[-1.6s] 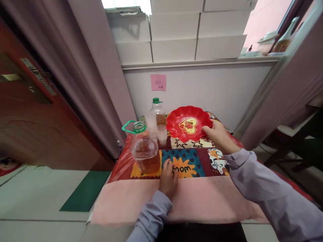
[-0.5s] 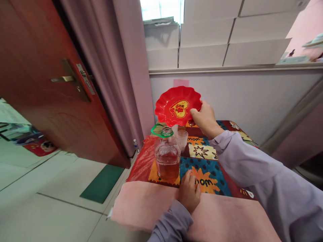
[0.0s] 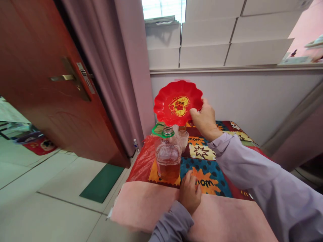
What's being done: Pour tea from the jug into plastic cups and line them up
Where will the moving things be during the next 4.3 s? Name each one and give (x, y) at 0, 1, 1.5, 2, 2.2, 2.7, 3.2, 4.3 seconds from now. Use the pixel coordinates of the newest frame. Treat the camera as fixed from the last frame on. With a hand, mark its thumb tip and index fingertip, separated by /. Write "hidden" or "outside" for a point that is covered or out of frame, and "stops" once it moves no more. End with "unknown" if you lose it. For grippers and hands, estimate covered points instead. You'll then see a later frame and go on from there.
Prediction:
red scalloped plastic bowl: (178, 104) (176, 99) (174, 97) (213, 125) (213, 156) (209, 157) (207, 161) (207, 161)
left hand: (196, 187)/(199, 184) (197, 187)/(199, 184) (197, 187)/(199, 183) (195, 181)/(197, 178) (193, 178)/(192, 169) (198, 175)/(193, 165) (196, 164)/(187, 156) (197, 167)/(189, 161)
right hand: (192, 110)/(195, 99) (192, 111)/(195, 95) (192, 113)/(194, 91) (225, 137)/(225, 132) (226, 158)/(227, 159) (226, 162)/(226, 158) (229, 160)/(227, 163) (234, 161)/(230, 162)

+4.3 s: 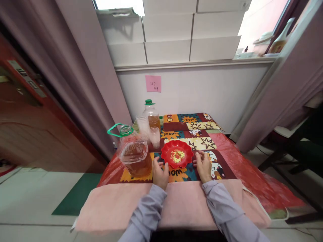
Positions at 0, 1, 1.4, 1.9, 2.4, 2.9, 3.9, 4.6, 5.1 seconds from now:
small clear plastic cup: hidden hidden hidden hidden hidden hidden (155, 135) (162, 124) (177, 154)
left hand: (167, 163)/(161, 158) (166, 128)/(176, 151) (165, 128)/(177, 151) (165, 129)/(176, 151) (174, 165)/(168, 175) (169, 177)/(166, 184) stops
right hand: (197, 151)/(197, 152) (198, 125)/(188, 149) (198, 127)/(189, 151) (197, 127)/(188, 151) (201, 153)/(196, 167) (193, 151)/(191, 161) (155, 135)/(154, 136) (164, 127)/(165, 129) (179, 154)/(176, 149)

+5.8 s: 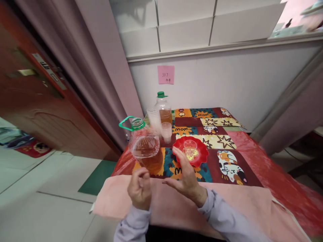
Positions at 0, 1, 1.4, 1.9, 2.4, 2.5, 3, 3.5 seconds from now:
open tea jug with green handle: (146, 149) (154, 149) (161, 148) (152, 148) (147, 150) (147, 150) (150, 148) (151, 149)
left hand: (146, 173)/(147, 172) (138, 158)/(144, 158) (145, 156)/(151, 150) (135, 155)/(143, 149) (127, 152)/(135, 144) (127, 153)/(133, 146) (126, 154)/(133, 148) (127, 155)/(131, 149)
right hand: (162, 179)/(173, 150) (147, 142)/(157, 133) (158, 145)/(167, 136) (153, 143)/(163, 132) (157, 146)/(161, 133) (158, 146)/(162, 133) (167, 144)/(165, 135) (172, 143)/(169, 137)

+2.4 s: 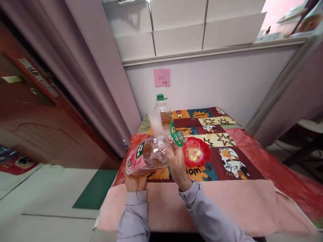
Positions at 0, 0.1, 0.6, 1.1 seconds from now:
left hand: (131, 157)/(138, 149) (131, 159)/(136, 150) (129, 160)/(135, 153) (130, 161)/(133, 154)
right hand: (165, 147)/(167, 134) (167, 147)/(167, 134) (174, 145)/(170, 136) (177, 144)/(172, 138)

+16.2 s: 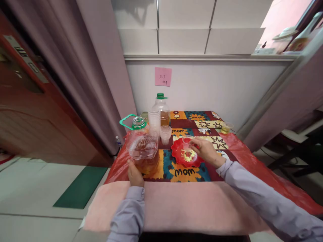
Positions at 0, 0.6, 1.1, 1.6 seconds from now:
open tea jug with green handle: (144, 150) (141, 149) (139, 148) (155, 147)
right hand: (190, 144)/(189, 146) (182, 149)/(183, 141) (125, 140)/(142, 123) (154, 141)/(165, 130)

